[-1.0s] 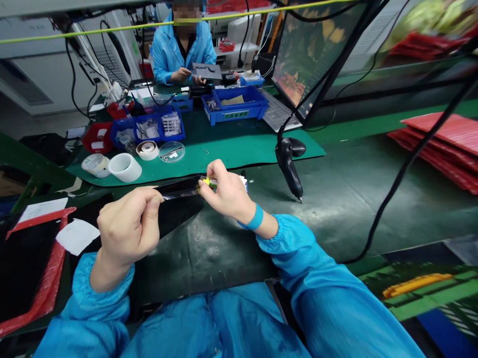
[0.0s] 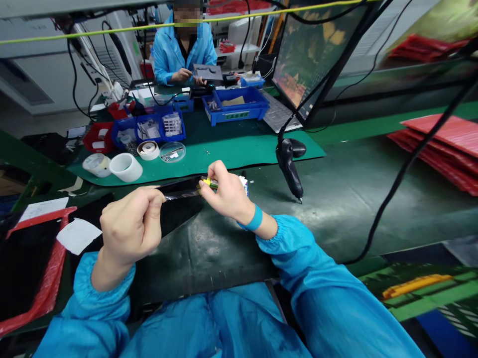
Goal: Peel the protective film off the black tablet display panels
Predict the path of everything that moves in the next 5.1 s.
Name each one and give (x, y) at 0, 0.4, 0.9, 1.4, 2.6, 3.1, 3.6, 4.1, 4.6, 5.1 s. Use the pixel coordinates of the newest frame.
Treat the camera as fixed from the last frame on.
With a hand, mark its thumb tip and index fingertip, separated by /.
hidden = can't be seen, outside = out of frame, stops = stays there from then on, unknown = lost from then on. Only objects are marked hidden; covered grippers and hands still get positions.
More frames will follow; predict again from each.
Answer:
small yellow tool: (211, 183) (211, 183) (210, 184) (210, 187) (207, 190) (206, 199) (209, 194) (214, 184) (230, 176) (243, 168)
left hand: (156, 197)/(161, 202) (156, 198)/(161, 203) (156, 199)/(162, 203) (158, 201)/(164, 205) (160, 203)/(167, 208) (165, 207)/(173, 212) (164, 207)/(171, 211) (160, 203)/(166, 208) (156, 197)/(162, 201) (133, 189)/(142, 194)
right hand: (202, 183)/(211, 179) (203, 183)/(211, 179) (202, 184)/(211, 178) (200, 188)/(210, 180) (199, 191)/(208, 183) (194, 199)/(205, 189) (199, 195)/(209, 186) (206, 184)/(215, 177) (221, 169)/(229, 164) (238, 154)/(239, 154)

